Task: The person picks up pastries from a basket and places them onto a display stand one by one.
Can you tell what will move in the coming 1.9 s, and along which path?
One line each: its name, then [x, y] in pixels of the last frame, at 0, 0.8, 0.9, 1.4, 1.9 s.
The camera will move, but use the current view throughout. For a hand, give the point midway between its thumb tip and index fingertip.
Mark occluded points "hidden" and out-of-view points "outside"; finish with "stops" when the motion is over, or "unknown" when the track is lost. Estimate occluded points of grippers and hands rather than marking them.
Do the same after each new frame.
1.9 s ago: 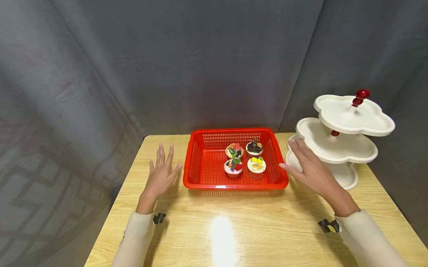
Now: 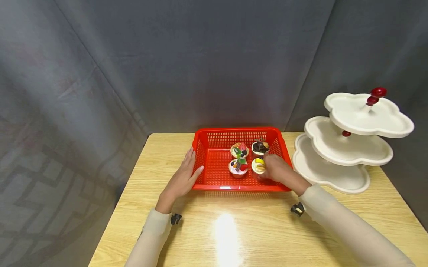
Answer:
cup cake with yellow mango topping: [259, 167] [261, 162] [262, 162] [266, 156] [276, 153]
right hand: [265, 174] [266, 163] [267, 163] [271, 157] [280, 153]

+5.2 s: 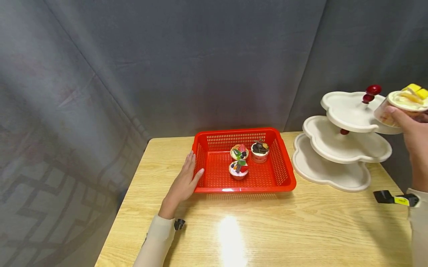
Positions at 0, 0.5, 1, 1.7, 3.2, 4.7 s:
cup cake with yellow mango topping: [403, 105] [402, 105] [402, 106] [398, 106] [392, 108] [392, 108]
right hand: [408, 102] [409, 102] [408, 102] [408, 103] [417, 112] [288, 160]

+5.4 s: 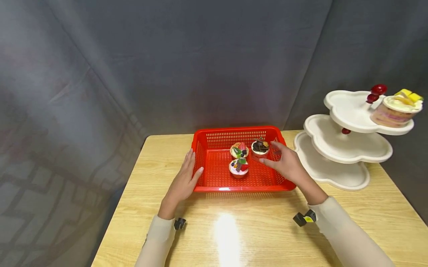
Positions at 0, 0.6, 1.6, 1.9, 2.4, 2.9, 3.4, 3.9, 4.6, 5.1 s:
pink cupcake with strawberry: [239, 168] [239, 168] [238, 169] [237, 170] [238, 166] [250, 156] [273, 146] [300, 136] [343, 119] [361, 111]
right hand: [270, 151] [258, 160] [245, 171] [241, 171] [243, 168] [254, 157] [278, 146] [306, 136] [349, 117] [370, 110]

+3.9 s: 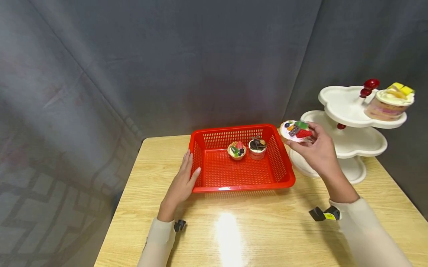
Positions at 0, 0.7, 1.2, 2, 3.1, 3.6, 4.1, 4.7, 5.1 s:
pink cupcake with strawberry: [295, 133] [336, 115] [354, 106] [355, 100] [353, 101] stops
right hand: [301, 133] [342, 113] [363, 105] [360, 100] [358, 105] [362, 113] [355, 112] [286, 127] [268, 128]

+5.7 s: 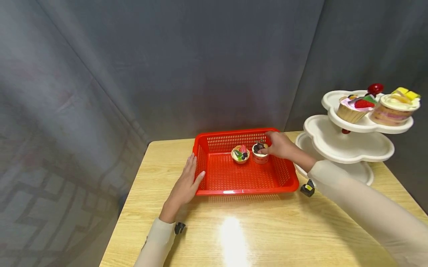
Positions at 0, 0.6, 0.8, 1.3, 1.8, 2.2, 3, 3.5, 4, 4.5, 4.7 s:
cup cake with chocolate topping: [260, 153] [259, 152] [259, 153] [256, 156] [256, 156] [259, 151] [274, 146] [293, 146] [315, 147] [334, 146] [337, 145]
right hand: [266, 147] [267, 155] [266, 156] [263, 159] [262, 160] [265, 152] [281, 145] [300, 146] [324, 146] [339, 145] [343, 143]

